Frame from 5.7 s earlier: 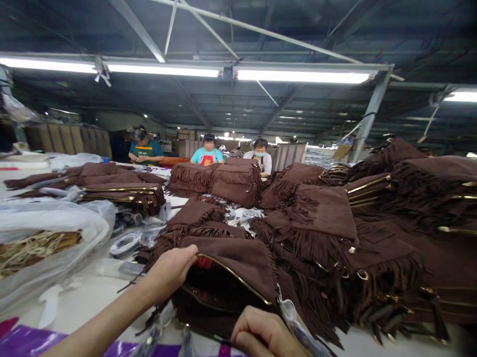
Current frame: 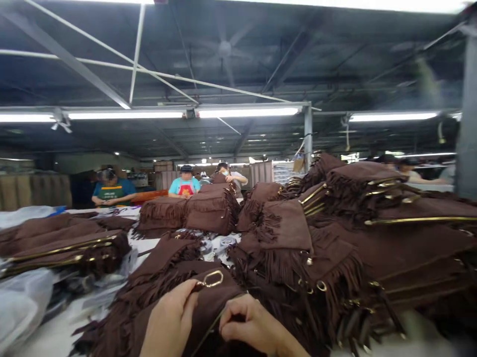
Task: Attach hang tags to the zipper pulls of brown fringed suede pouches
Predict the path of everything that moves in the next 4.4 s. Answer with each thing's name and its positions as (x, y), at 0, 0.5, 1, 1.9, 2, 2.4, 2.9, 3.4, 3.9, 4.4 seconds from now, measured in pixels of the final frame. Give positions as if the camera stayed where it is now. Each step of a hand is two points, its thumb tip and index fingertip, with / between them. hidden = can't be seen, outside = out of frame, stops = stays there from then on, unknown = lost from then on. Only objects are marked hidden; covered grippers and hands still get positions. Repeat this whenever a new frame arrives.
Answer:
brown fringed suede pouch: (200, 312) (189, 309) (185, 309) (186, 305) (183, 305) (184, 304) (184, 307) (187, 307) stops
plastic-wrapped strap with gold clasps: (203, 284) (213, 301) (218, 303) (221, 312) (219, 312) (219, 313) (224, 315) (224, 319) (223, 321) (276, 336)
left hand: (192, 294)/(200, 293) (207, 306)/(212, 302) (215, 299)/(220, 306) (217, 303)/(219, 311) (214, 301)/(216, 311) (215, 304)/(218, 315) (221, 314)/(225, 317) (221, 311)/(221, 325) (221, 311)/(221, 326) (222, 316)/(225, 332)
right hand: (224, 333)/(224, 338) (222, 318)/(221, 323) (214, 309)/(220, 322) (232, 307)/(236, 315) (231, 311)/(233, 311) (233, 308)/(228, 311) (236, 305)/(234, 314) (227, 310)/(225, 321) (225, 313)/(225, 325) (229, 318)/(228, 332)

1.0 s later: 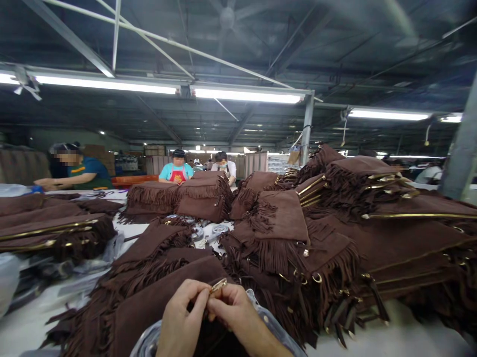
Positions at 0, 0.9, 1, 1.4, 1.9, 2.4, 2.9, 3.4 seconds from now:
plastic-wrapped strap with gold clasps: (209, 296) (211, 305) (210, 305) (210, 307) (214, 308) (214, 313) (213, 314) (269, 328)
left hand: (206, 291)/(211, 298) (208, 296)/(209, 303) (205, 294)/(207, 303) (205, 296)/(208, 308) (212, 307)/(215, 310) (211, 304)/(212, 319) (211, 304)/(211, 318) (212, 308)/(214, 325)
right hand: (204, 302)/(210, 315) (224, 302)/(227, 307) (224, 306)/(224, 304) (225, 302)/(220, 303) (228, 299)/(225, 306) (219, 304)/(216, 313) (216, 306)/(215, 318) (220, 310)/(218, 324)

